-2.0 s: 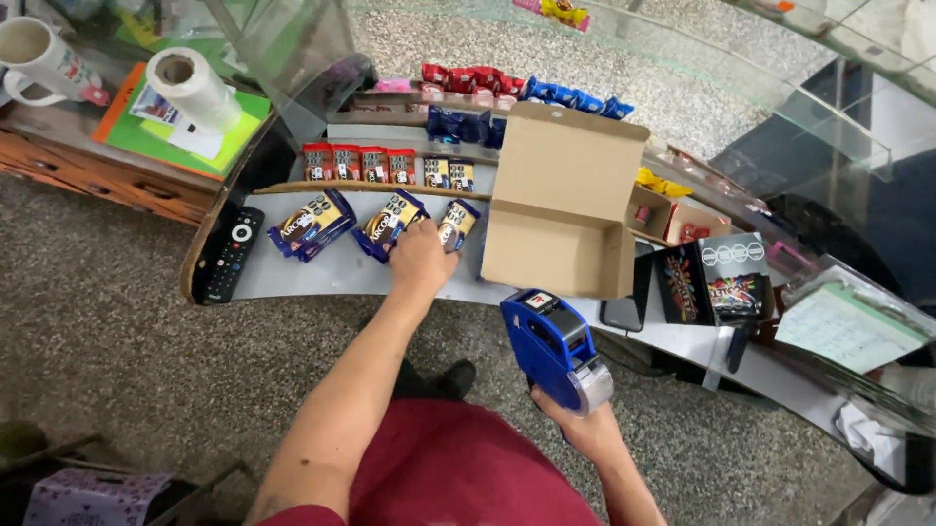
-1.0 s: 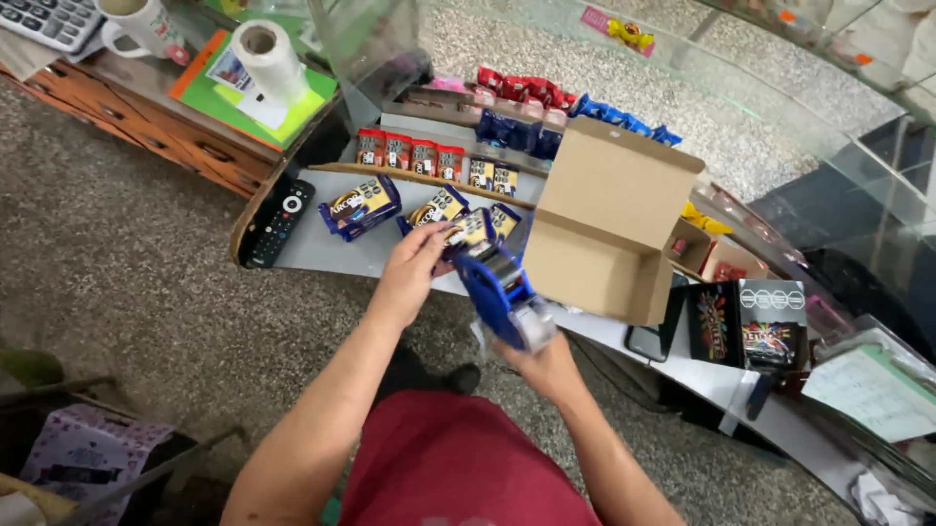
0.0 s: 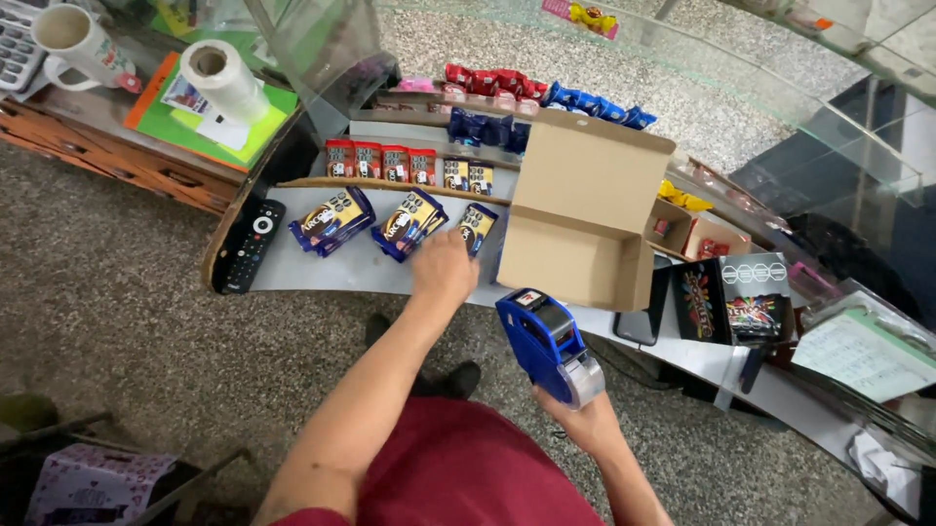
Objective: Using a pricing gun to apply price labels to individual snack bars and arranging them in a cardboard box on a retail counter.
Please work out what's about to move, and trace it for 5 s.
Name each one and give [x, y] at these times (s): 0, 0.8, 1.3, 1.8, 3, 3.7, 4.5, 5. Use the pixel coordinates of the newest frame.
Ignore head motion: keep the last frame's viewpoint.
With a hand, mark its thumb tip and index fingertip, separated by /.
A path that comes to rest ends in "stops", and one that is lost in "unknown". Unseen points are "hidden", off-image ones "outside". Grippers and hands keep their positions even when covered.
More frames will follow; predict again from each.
blue pricing gun: [550, 346] [526, 335] [493, 310] [518, 285] [560, 352] [582, 386] stops
blue and cream snack bar: [474, 229] [443, 262] [445, 253] [459, 233] [411, 222] stops
left hand: [477, 263]/[456, 241] [421, 256]/[419, 252] [417, 252]/[412, 247] [437, 236]/[431, 228] [401, 226]/[390, 206] [483, 235]/[474, 212] [489, 256]/[470, 237] [498, 249]/[464, 240]
right hand: [535, 393]/[543, 378] [513, 376]/[523, 360] [486, 360]/[502, 334] [489, 338]/[508, 316] [545, 398]/[549, 390] [565, 431]/[572, 414] [571, 432]/[578, 426] [575, 432]/[597, 440]

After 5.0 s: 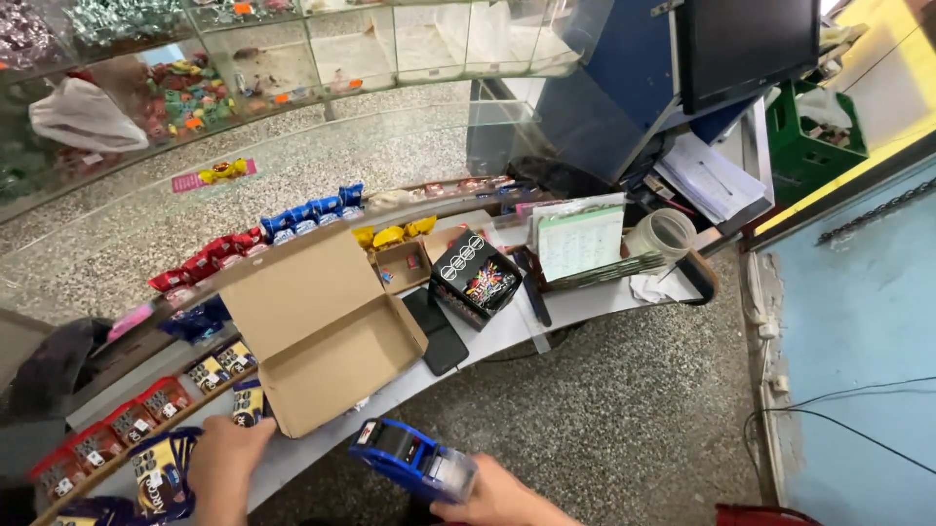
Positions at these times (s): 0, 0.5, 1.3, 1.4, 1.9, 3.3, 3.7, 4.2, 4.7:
blue pricing gun: [412, 459] [396, 438] [331, 463] [354, 462] [379, 461] [283, 454] [246, 436] stops
blue Arcor cardboard box: [322, 333] [322, 333] [322, 333] [322, 333] [322, 333] [322, 333] [322, 333] [326, 329] [232, 343]
blue and cream snack bar: [247, 403] [235, 435] [171, 469] [166, 477] outside outside stops
left hand: [265, 421]/[231, 442] [198, 457]/[200, 439] [122, 517]/[140, 482] [108, 521]/[123, 488] outside outside outside outside outside
right hand: [434, 510]/[454, 496] [399, 499]/[399, 479] outside/[335, 493] outside/[352, 492] [384, 520]/[384, 493] [290, 525]/[307, 510] [227, 491]/[255, 490] [365, 410]/[364, 393] [298, 439]/[309, 416]

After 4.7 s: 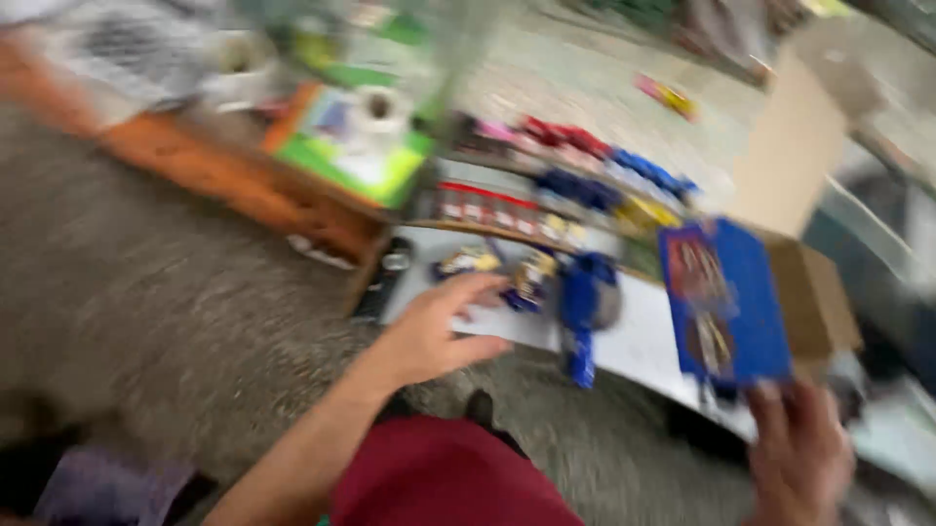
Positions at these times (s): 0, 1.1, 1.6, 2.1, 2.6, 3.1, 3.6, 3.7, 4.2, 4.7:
blue Arcor cardboard box: [753, 278] [175, 497] [24, 481] outside outside outside outside outside outside outside
left hand: [500, 347]/[502, 284] outside outside/[44, 525] outside outside outside outside outside outside outside
right hand: [753, 384]/[764, 377] [294, 427]/[269, 349] [101, 382]/[94, 341] outside outside outside outside outside outside outside

